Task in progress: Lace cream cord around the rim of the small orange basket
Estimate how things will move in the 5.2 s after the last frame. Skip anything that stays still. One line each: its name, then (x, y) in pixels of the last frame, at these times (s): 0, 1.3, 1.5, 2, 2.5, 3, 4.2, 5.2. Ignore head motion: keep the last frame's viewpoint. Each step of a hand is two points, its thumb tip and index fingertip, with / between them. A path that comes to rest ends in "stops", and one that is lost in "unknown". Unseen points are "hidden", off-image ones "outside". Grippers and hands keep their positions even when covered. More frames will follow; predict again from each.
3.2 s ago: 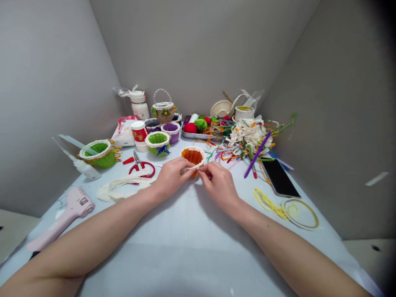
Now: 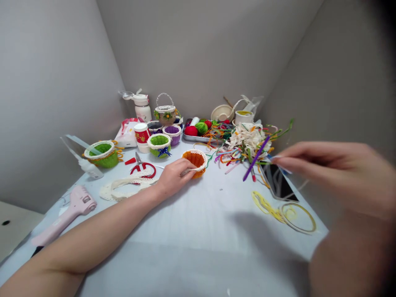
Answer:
thin cream cord: (272, 160) hidden hidden hidden (206, 166) (203, 166) (207, 168) (207, 181)
left hand: (195, 171)/(196, 171) (192, 170)/(196, 169) (193, 172)/(196, 167) (193, 171)/(195, 170) (192, 171)/(196, 170) (194, 170)/(196, 170) (194, 170)/(195, 171) (198, 182)/(196, 182)
right hand: (279, 160)/(278, 159) (196, 171)/(194, 169) (197, 171)/(194, 171) (197, 171)/(194, 171) (206, 171)/(202, 168) (202, 170)/(199, 165) (210, 168)/(208, 173) (210, 170)/(208, 178)

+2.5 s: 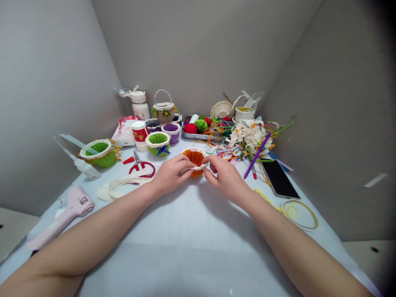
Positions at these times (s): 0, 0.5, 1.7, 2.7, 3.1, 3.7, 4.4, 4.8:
thin cream cord: (207, 164) (204, 164) (208, 167) (207, 180) (208, 180) (207, 181) (207, 182) (197, 171)
left hand: (193, 169)/(197, 168) (194, 169)/(196, 168) (194, 169)/(195, 170) (198, 181)/(197, 181) (198, 180)/(198, 181) (198, 178)/(198, 179) (197, 177)/(199, 179) (195, 172)/(198, 171)
right hand: (207, 170)/(202, 167) (202, 169)/(199, 164) (210, 166)/(209, 171) (211, 169)/(209, 177) (211, 169)/(208, 177) (210, 168)/(205, 174) (202, 174)/(199, 177) (204, 173)/(196, 172)

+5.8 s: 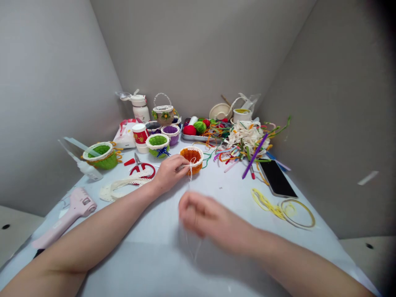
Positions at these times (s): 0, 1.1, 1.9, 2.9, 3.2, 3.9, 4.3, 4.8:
thin cream cord: (190, 186) (192, 180) (189, 180) (191, 206) stops
cream braided trim: (121, 186) (121, 188) (121, 187) (121, 185) (122, 186) (158, 187) stops
left hand: (189, 165)/(190, 167) (189, 166)/(190, 167) (190, 166)/(191, 168) (190, 170)/(196, 170) (190, 169)/(193, 169) (186, 165)/(188, 161) (184, 163)/(184, 160) (181, 158)/(186, 160)
right hand: (179, 225)/(178, 235) (210, 282)/outside (192, 191)/(193, 194) (204, 170)/(199, 171) (204, 170)/(199, 171) (200, 170)/(196, 170) (201, 170)/(198, 170) (203, 169)/(200, 170)

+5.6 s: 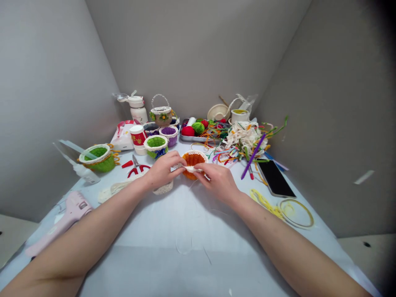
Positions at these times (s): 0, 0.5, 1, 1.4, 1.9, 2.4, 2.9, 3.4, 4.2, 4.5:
thin cream cord: (190, 208) (190, 208) (190, 208) (190, 208) (190, 208) (208, 165) (206, 171) (203, 173) (201, 174) (198, 176)
left hand: (185, 168)/(186, 167) (191, 174)/(193, 165) (194, 172)/(195, 169) (194, 172)/(194, 171) (195, 172)/(195, 171) (194, 172)/(196, 170) (195, 171)/(195, 170) (195, 171)/(197, 170) stops
right hand: (195, 173)/(193, 170) (195, 172)/(193, 171) (199, 172)/(198, 170) (198, 173)/(196, 171) (198, 172)/(196, 171) (214, 169)/(208, 166) (208, 172)/(209, 176) (206, 174)/(207, 177) (204, 175)/(205, 178) (200, 175)/(202, 176)

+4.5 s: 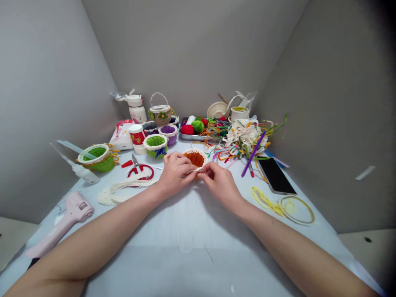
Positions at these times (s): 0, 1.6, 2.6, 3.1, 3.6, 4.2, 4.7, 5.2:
thin cream cord: (199, 174) hidden hidden (220, 185) (203, 158) (204, 164) (207, 153) (226, 183)

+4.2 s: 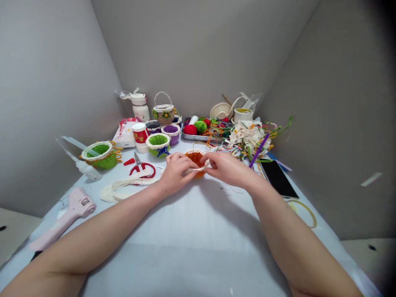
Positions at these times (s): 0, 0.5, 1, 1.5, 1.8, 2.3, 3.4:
thin cream cord: (207, 165) (210, 154) (228, 184) (231, 186) stops
right hand: (209, 167)/(204, 165) (214, 156)/(205, 158) (208, 159)/(202, 166) (204, 160)/(201, 166) (202, 161)/(200, 168) (202, 163)/(199, 169) (205, 167)/(197, 163)

